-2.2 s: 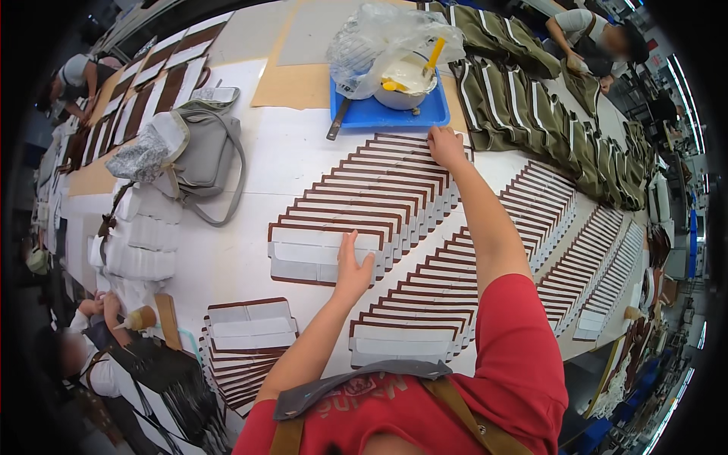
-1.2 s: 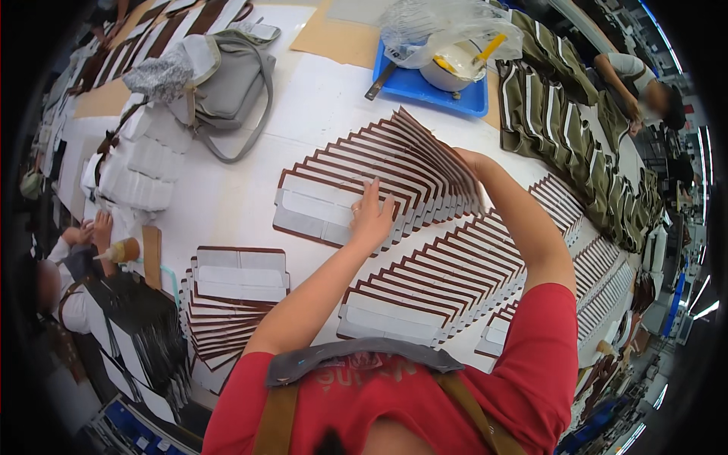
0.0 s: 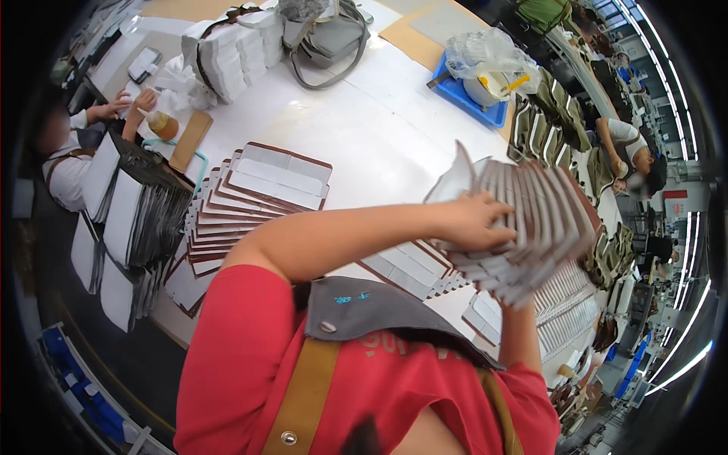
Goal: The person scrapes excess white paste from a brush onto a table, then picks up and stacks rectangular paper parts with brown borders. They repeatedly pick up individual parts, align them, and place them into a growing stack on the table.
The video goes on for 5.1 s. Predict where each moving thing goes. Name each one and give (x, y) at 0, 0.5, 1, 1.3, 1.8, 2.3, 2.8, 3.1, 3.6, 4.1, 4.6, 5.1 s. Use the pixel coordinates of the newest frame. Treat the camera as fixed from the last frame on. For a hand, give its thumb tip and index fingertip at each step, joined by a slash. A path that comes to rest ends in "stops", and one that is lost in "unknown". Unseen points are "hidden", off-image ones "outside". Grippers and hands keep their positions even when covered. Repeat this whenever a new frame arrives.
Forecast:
fanned stack of brown-bordered paper parts: (518, 222) (354, 176) (308, 200) (310, 195) stops
brown-bordered paper part: (452, 182) (366, 156) (309, 144) (309, 144) (309, 144) (309, 144) (309, 144) (309, 144) (303, 144) (343, 134) (401, 141) (526, 147)
brown-bordered paper part: hidden hidden hidden hidden hidden hidden hidden hidden hidden (341, 161) (381, 162) (391, 148)
left hand: (510, 242)/(508, 210) (303, 180)/(334, 149) (277, 218)/(285, 199) (308, 233)/(303, 203) (308, 234)/(302, 203) (301, 231)/(299, 204) (288, 221)/(284, 200) (286, 209)/(275, 187) (293, 223)/(286, 198) (292, 224)/(280, 199) (338, 161)/(338, 145) (347, 154)/(342, 141)
right hand: (516, 235)/(497, 224) (323, 174)/(314, 149) (364, 200)/(359, 199) (359, 191)/(358, 196) (529, 232)/(531, 237) (422, 399)/(423, 409) (408, 374)/(410, 382) (429, 267)/(430, 264) (344, 133)/(353, 127) (393, 138)/(396, 133) (438, 159)/(440, 158) (547, 183)/(548, 182)

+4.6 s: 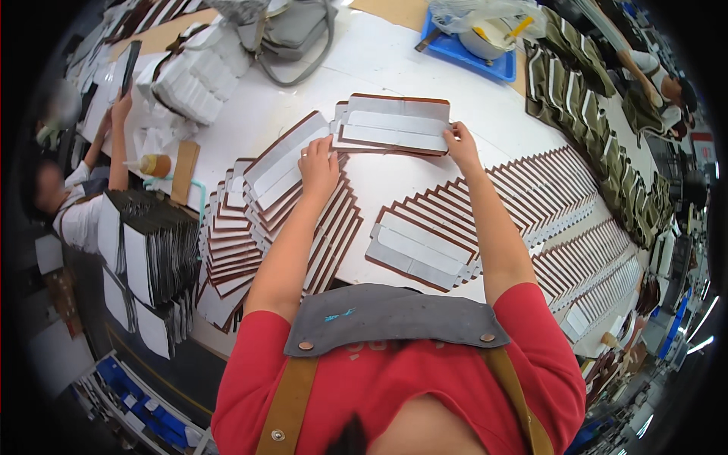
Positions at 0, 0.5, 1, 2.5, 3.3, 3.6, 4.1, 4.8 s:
brown-bordered paper part: (396, 123) (539, 109) (656, 141) (582, 130) (443, 143) (414, 153) (419, 148) (479, 106)
brown-bordered paper part: (381, 147) (391, 128) (392, 128) (401, 123) stops
left hand: (334, 157)/(329, 140) (342, 146)/(335, 133) (344, 136)/(336, 122) (432, 191)/(428, 185) (376, 176)/(382, 170) (350, 172)/(349, 163) (352, 159)/(354, 152) (438, 97)/(442, 85)
right hand: (445, 132)/(448, 129) (573, 146)/(575, 144) (664, 203)/(664, 204) (594, 130)/(591, 121) (519, 148)/(511, 142) (483, 170)/(477, 162) (480, 164)/(475, 164) (515, 128)/(517, 129)

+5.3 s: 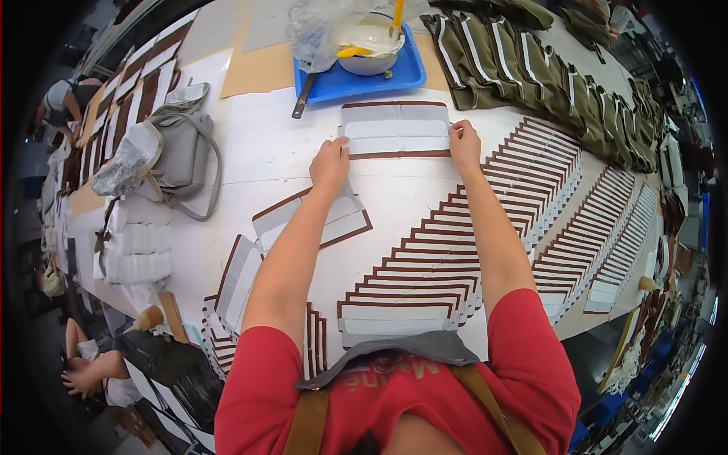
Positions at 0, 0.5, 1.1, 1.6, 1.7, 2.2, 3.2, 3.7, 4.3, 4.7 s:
brown-bordered paper part: (396, 130) (395, 102) (395, 102) (395, 102) (395, 102) (395, 102) hidden hidden hidden hidden
brown-bordered paper part: (313, 220) (313, 220) (312, 222) (387, 142) (394, 138) (393, 136) stops
small bunch of brown-bordered paper parts: hidden hidden hidden hidden hidden hidden (252, 276) (292, 231) (303, 229) (295, 249)
left hand: (346, 150)/(346, 140) (315, 173)/(307, 162) (271, 245)/(255, 237) (329, 153)/(321, 149) (337, 145)/(328, 139) (338, 142)/(334, 134) (284, 338)/(262, 329) (285, 338)/(265, 329) (275, 284)/(264, 278) (255, 288)/(262, 282)
right hand: (453, 131)/(455, 128) (462, 141)/(463, 139) (356, 208)/(361, 203) (443, 138)/(444, 138) (446, 134)/(449, 136) (447, 137)/(450, 138) (272, 252)/(282, 235) (329, 208)/(331, 208) (353, 201)/(351, 197) (343, 224)/(342, 224)

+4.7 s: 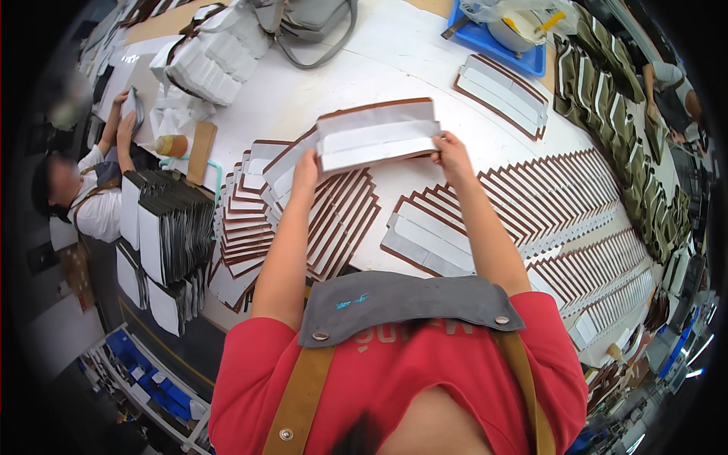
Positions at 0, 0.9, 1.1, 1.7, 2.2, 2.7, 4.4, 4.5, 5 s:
small bunch of brown-bordered paper parts: (378, 135) (373, 139) (373, 139) (373, 138) (372, 138) (451, 101) (492, 96) stops
small bunch of brown-bordered paper parts: hidden hidden hidden hidden hidden hidden (313, 159) (314, 161) (347, 136)
left hand: (314, 154)/(321, 154) (324, 150)/(316, 155) (325, 150)/(315, 157) (325, 150)/(313, 154) (324, 151)/(311, 153) (400, 87)/(390, 82) (299, 212)/(281, 195) (307, 216)/(283, 200) (315, 217)/(279, 203)
right hand: (433, 136)/(431, 136) (427, 138)/(431, 142) (428, 137)/(431, 142) (426, 136)/(430, 141) (428, 137)/(436, 127) (499, 122)/(499, 125) (358, 143)/(367, 136) (349, 145)/(360, 138) (393, 122)/(397, 115)

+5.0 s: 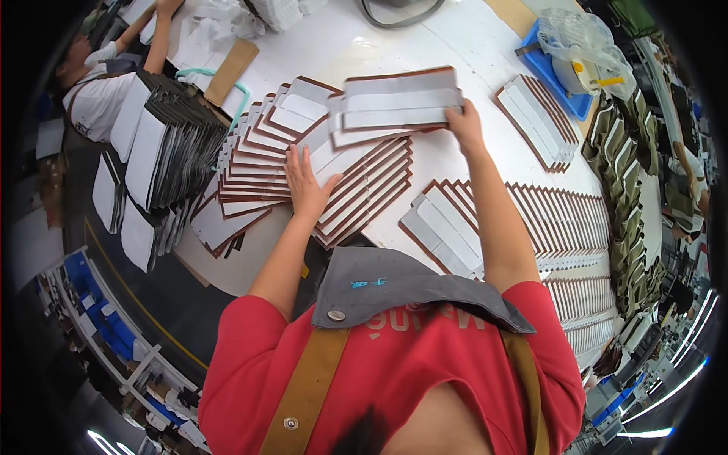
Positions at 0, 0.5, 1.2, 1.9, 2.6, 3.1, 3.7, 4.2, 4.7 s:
small bunch of brown-bordered paper parts: (398, 105) (412, 110) (393, 124) (385, 141) (386, 154) stops
left hand: (338, 174)/(306, 147) (345, 128)/(334, 115) (324, 125)/(335, 131) (416, 143)/(421, 118) (421, 158)/(428, 136) stops
right hand: (446, 109)/(450, 104) (461, 132)/(458, 132) (446, 139)/(440, 140) (446, 93)/(465, 80) (472, 80)/(473, 77) (518, 29)/(509, 27) (492, 74)/(491, 73) (484, 77)/(484, 76) (426, 81)/(426, 78)

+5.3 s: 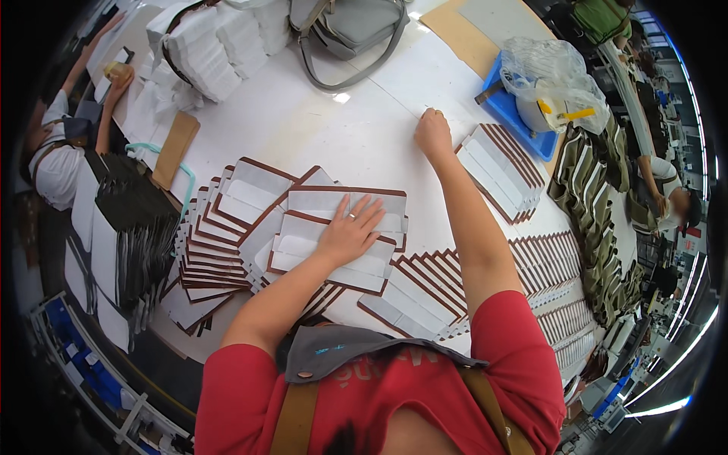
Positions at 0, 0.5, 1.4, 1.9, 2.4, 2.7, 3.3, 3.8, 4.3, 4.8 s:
right hand: (423, 119)/(425, 119) (368, 138)/(369, 136) (357, 154)/(353, 147) (353, 144)/(358, 141) (347, 122)/(346, 118) (343, 130)/(339, 124) (348, 127)/(349, 126) (332, 128)/(334, 124) (325, 128)/(322, 123) (311, 134)/(306, 128)

